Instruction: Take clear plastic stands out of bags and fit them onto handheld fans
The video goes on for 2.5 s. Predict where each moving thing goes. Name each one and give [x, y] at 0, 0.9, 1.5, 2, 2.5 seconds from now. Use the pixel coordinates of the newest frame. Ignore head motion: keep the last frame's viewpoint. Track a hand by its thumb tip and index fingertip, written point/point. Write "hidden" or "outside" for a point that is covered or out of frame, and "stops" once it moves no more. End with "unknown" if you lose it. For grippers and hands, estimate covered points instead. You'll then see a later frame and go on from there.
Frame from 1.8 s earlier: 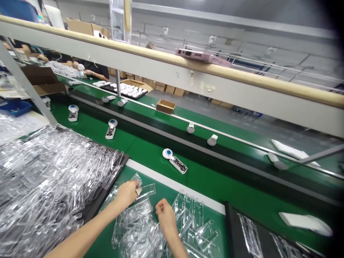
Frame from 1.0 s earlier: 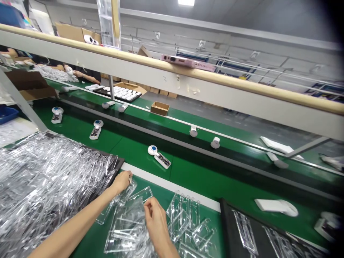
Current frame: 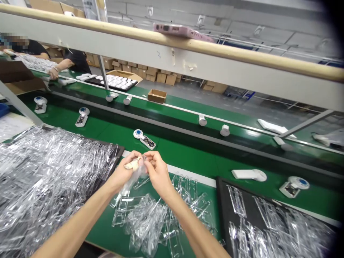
clear plastic bag: [132, 179] [143, 199] [134, 189] [123, 187] [121, 191]
bunch of clear plastic bags: [145, 224] [145, 224] [145, 224] [151, 203] [162, 194]
left hand: [143, 160]/[140, 161] [146, 193]/[151, 197] [143, 175]/[146, 179] [139, 170]/[137, 173] [140, 170]/[137, 175]
right hand: [147, 161]/[145, 157] [177, 211]/[172, 211] [160, 208]/[159, 203] [167, 203]/[162, 208] [176, 186]/[177, 194]

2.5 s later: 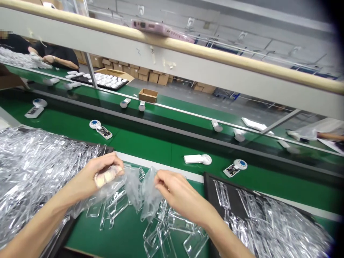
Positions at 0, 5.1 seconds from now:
white handheld fan: [198, 159] [133, 145]
left hand: [123, 170]/[120, 175] [129, 134]/[135, 128]
right hand: [161, 183]/[161, 191] [149, 192]/[149, 179]

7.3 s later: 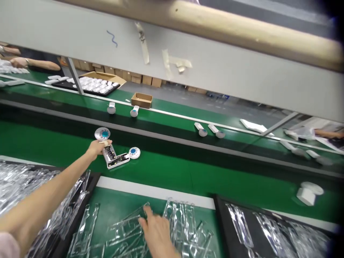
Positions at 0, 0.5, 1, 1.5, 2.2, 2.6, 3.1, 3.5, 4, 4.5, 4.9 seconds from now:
white handheld fan: [106, 145] [96, 139] [56, 149] [56, 149] [56, 149] [56, 149] [56, 149] [56, 149] hidden hidden hidden
white handheld fan: [124, 158] [124, 158] [128, 185] hidden hidden hidden hidden hidden hidden [197, 196] [186, 228]
clear plastic stand: [110, 153] [83, 156] [46, 161] [46, 161] [46, 161] [46, 161] [46, 161] hidden hidden hidden hidden
clear plastic stand: [134, 219] [138, 206] [170, 211] [179, 231] hidden hidden hidden hidden outside [187, 198] [195, 247]
left hand: [115, 143]/[111, 143] [108, 141]/[103, 136] unknown
right hand: [144, 215]/[143, 207] [145, 213]/[142, 193] [171, 200]/[166, 198] [170, 210]/[175, 189] [176, 230]/[186, 203] [189, 228]/[183, 202] [185, 188]/[173, 201] [190, 184]/[178, 195] [193, 197]/[187, 206] [212, 240]/[215, 226] [200, 224]/[195, 214]

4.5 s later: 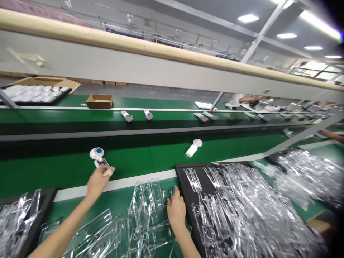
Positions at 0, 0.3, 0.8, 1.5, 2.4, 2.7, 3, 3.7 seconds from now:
white handheld fan: [100, 160] [76, 180] stops
clear plastic stand: [102, 166] [79, 188] stops
stack of clear plastic stands: [148, 195] [149, 194] [151, 191] [164, 185] hidden hidden hidden hidden
bunch of clear plastic stands: hidden hidden hidden hidden [128, 236] [128, 239] [139, 230] [146, 212]
left hand: [118, 171]/[114, 175] [142, 186]/[137, 192] [147, 186]/[146, 185] [165, 175]/[161, 177] [110, 207]/[103, 194] outside/[94, 224] [123, 231]/[120, 210] [133, 209]/[130, 202]
right hand: [172, 198]/[175, 187] [163, 191]/[160, 185] [156, 185]/[154, 186] [166, 179]/[162, 177] unknown

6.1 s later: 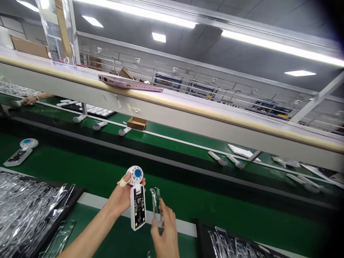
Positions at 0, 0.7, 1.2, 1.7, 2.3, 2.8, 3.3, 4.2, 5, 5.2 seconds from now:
white handheld fan: [137, 197] [125, 217] [121, 221] [128, 244] [61, 182] stops
clear plastic stand: [157, 208] [128, 232] [134, 236] [150, 247] [57, 191] stops
handful of clear plastic stands: hidden hidden hidden hidden [153, 255] outside outside [115, 246] outside outside
handful of clear plastic stands: hidden hidden hidden hidden [59, 242] [59, 242] [59, 242] [60, 242] outside outside
left hand: [132, 173]/[139, 174] [122, 183]/[133, 182] [131, 207]/[134, 198] [144, 229]/[142, 214] [113, 196]/[112, 190] outside outside [65, 249]/[58, 243] outside outside
right hand: [157, 219]/[160, 199] [132, 242]/[143, 217] [149, 234]/[150, 213] [171, 218]/[154, 228] outside/[156, 257] outside outside [114, 235]/[119, 226] outside outside

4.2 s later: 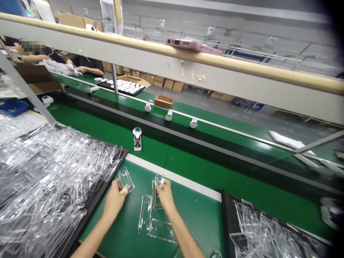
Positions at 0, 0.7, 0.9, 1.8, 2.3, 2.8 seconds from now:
handful of clear plastic stands: [159, 191] [179, 250] outside [182, 249] [188, 256] [183, 227]
handful of clear plastic stands: [126, 180] [145, 216] [147, 229] [175, 227] [172, 229] [165, 214]
left hand: [128, 185]/[122, 181] [139, 204]/[145, 209] [146, 221]/[146, 225] [161, 224]/[168, 219] [162, 222]/[163, 216] [161, 211]/[161, 208]
right hand: [158, 185]/[160, 181] [175, 240]/[173, 236] outside outside [184, 249]/[181, 244] [190, 227]/[189, 225]

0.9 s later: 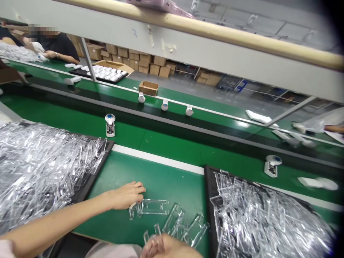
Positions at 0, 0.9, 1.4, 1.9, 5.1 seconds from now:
white handheld fan: [272, 166] [272, 166] [272, 166] [272, 166] [204, 151]
handful of clear plastic stands: [153, 238] [171, 217] [177, 221] [172, 200] hidden
handful of clear plastic stands: [137, 208] [164, 202] [161, 203] [154, 193] hidden
left hand: [137, 201]/[138, 204] [152, 201]/[158, 196] [153, 199]/[154, 194] [151, 191]/[152, 188] [171, 133]/[172, 137]
right hand: [149, 257]/[148, 254] [177, 229]/[172, 225] [173, 216]/[171, 213] [177, 199]/[177, 198] [184, 166]/[184, 151]

